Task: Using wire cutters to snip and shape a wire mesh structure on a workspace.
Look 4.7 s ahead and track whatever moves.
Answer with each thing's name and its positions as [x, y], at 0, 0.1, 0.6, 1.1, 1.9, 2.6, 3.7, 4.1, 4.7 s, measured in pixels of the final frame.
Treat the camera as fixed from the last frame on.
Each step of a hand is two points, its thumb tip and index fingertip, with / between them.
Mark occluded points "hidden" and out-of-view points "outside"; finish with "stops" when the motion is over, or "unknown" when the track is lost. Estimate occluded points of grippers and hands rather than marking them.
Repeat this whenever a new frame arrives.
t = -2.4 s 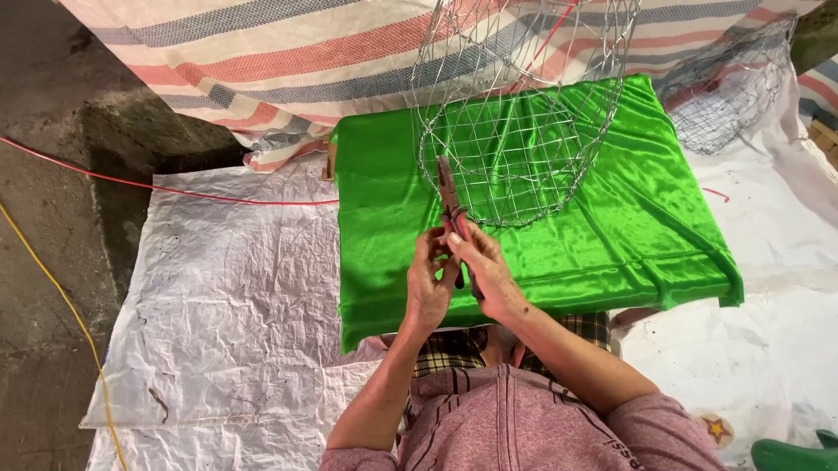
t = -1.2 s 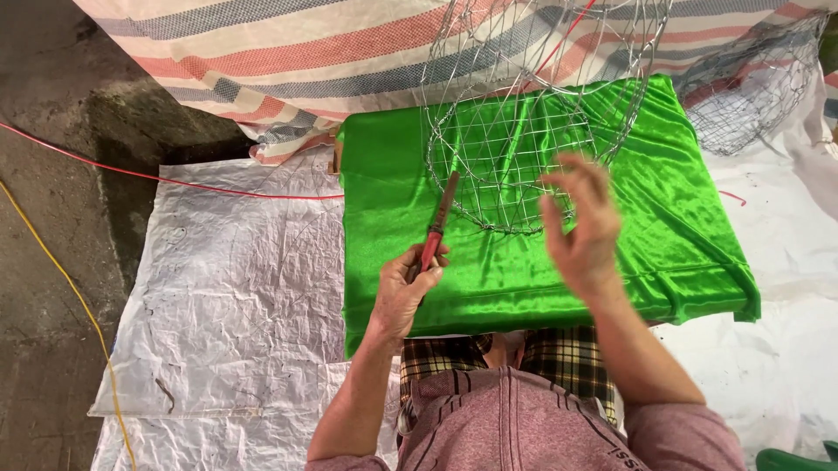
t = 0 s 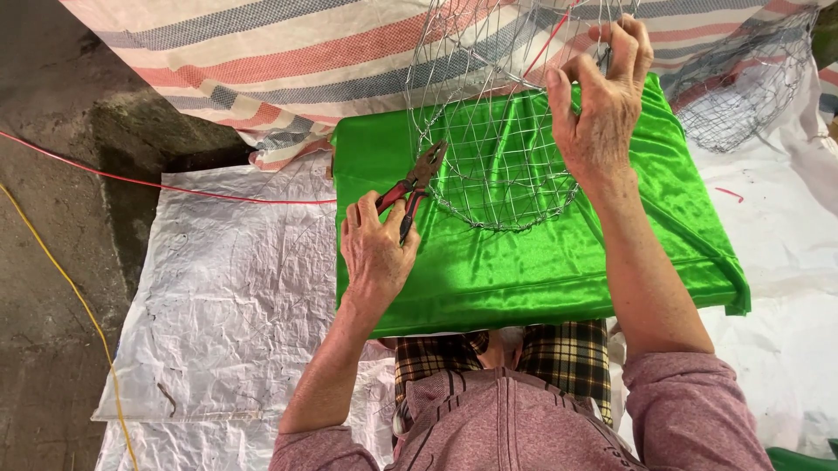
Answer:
red and black pliers: [411, 187] [412, 186] [416, 188] [416, 186] [411, 183] [389, 174] [399, 168] stops
left hand: [409, 227]/[399, 204] [411, 225]/[401, 205] [414, 227]/[410, 204] [420, 224]/[414, 205] [404, 220]/[397, 199] [384, 213]/[374, 192] [400, 214]/[391, 193] [400, 206]/[387, 187] [397, 207]/[388, 189]

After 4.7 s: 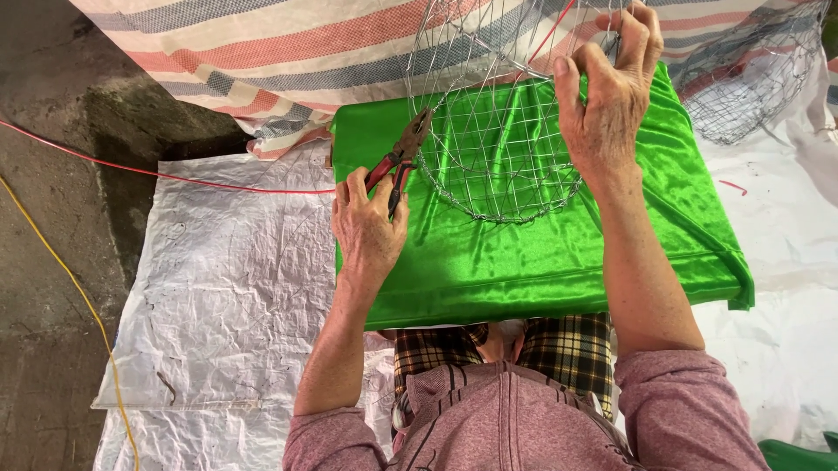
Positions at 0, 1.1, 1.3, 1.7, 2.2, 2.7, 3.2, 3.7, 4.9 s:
red and black pliers: [402, 156] [407, 144] [407, 144] [399, 133] [456, 184] [454, 184] [466, 169] [471, 167] [477, 164]
left hand: [400, 200]/[390, 182] [407, 186]/[393, 169] [406, 187]/[394, 171] [398, 190]/[385, 165] [430, 206]/[452, 221] [431, 212]/[453, 227] [439, 193]/[467, 203] [443, 190]/[474, 195] [461, 180]/[511, 174]

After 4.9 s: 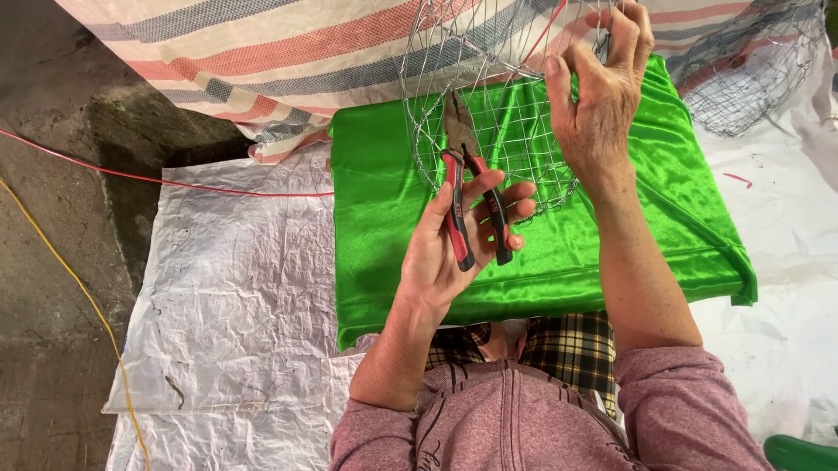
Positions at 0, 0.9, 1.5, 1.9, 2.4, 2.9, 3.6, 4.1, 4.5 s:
red and black pliers: [466, 166] [448, 164] [452, 162] [450, 162] [449, 161] [450, 159] [458, 164] [447, 168] [444, 183]
left hand: [451, 182]/[499, 176] [432, 173]/[476, 186] [432, 174]/[455, 222] [432, 179]/[447, 221] [437, 183]/[449, 223] [448, 184]/[456, 222] [441, 181]/[454, 226] [434, 197]/[442, 230] [449, 221]/[458, 228]

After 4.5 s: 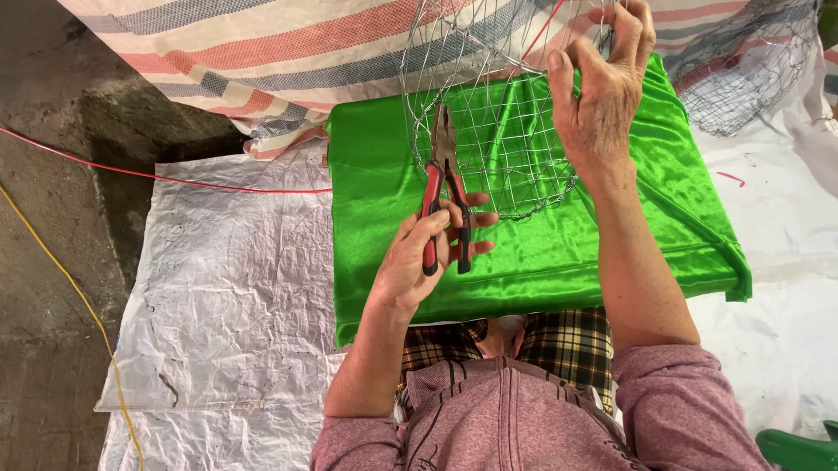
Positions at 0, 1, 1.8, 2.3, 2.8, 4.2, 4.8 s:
red and black pliers: [444, 178] [471, 193] [468, 189] [460, 185] [463, 172] [466, 162] [459, 190]
left hand: [449, 216]/[458, 223] [459, 232]/[469, 252] [454, 223]/[460, 246] [448, 218]/[454, 242] [441, 203]/[455, 229] [451, 197]/[458, 223] [441, 221]/[447, 242]

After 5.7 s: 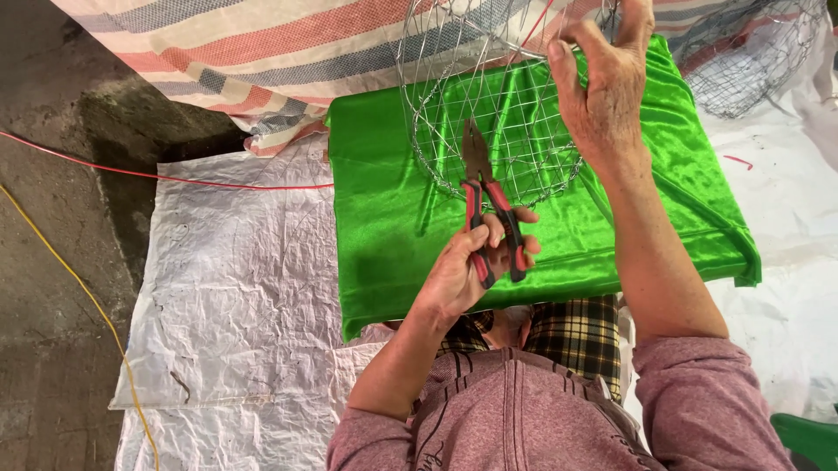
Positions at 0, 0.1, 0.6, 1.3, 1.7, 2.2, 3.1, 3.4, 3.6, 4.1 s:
red and black pliers: [486, 191] [490, 184] [512, 171] [537, 175] [534, 178] [520, 196] [543, 170] [539, 164] [535, 158] [534, 159]
left hand: [488, 228]/[490, 246] [497, 224]/[498, 239] [540, 207]/[546, 213] [586, 223]/[587, 234] [556, 225]/[558, 222] [539, 200]/[549, 170] [555, 200]/[550, 196] [552, 192]/[546, 197] [546, 186]/[540, 195] [538, 181]/[537, 197]
right hand: [544, 45]/[551, 41] [547, 62]/[559, 25] [530, 175]/[533, 169] [545, 194]/[550, 179] [570, 192]/[574, 172] [548, 232]/[554, 223] [550, 224]/[568, 199] [549, 220]/[563, 197] [542, 215]/[558, 193] [548, 212]/[580, 176]

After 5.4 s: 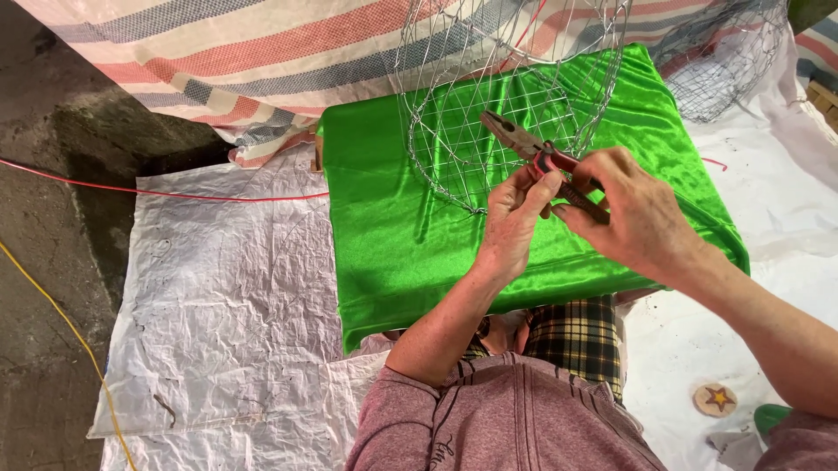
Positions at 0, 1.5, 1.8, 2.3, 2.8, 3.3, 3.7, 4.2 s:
red and black pliers: [542, 157] [567, 116] [563, 111] [555, 119] [555, 124] [568, 120] [558, 111] [555, 112]
left hand: [553, 184]/[555, 180] [582, 135]/[587, 132] [580, 131]/[585, 127] [568, 139]/[577, 129] [568, 145]/[577, 137] [581, 143]/[593, 138] [565, 141]/[574, 132] [565, 142]/[577, 137]
right hand: [571, 210]/[584, 177] [613, 164]/[621, 133] [610, 152]/[622, 96] [586, 160]/[596, 115] [582, 164]/[602, 112] [604, 170]/[611, 132] [589, 173]/[600, 133] [593, 172]/[601, 140]

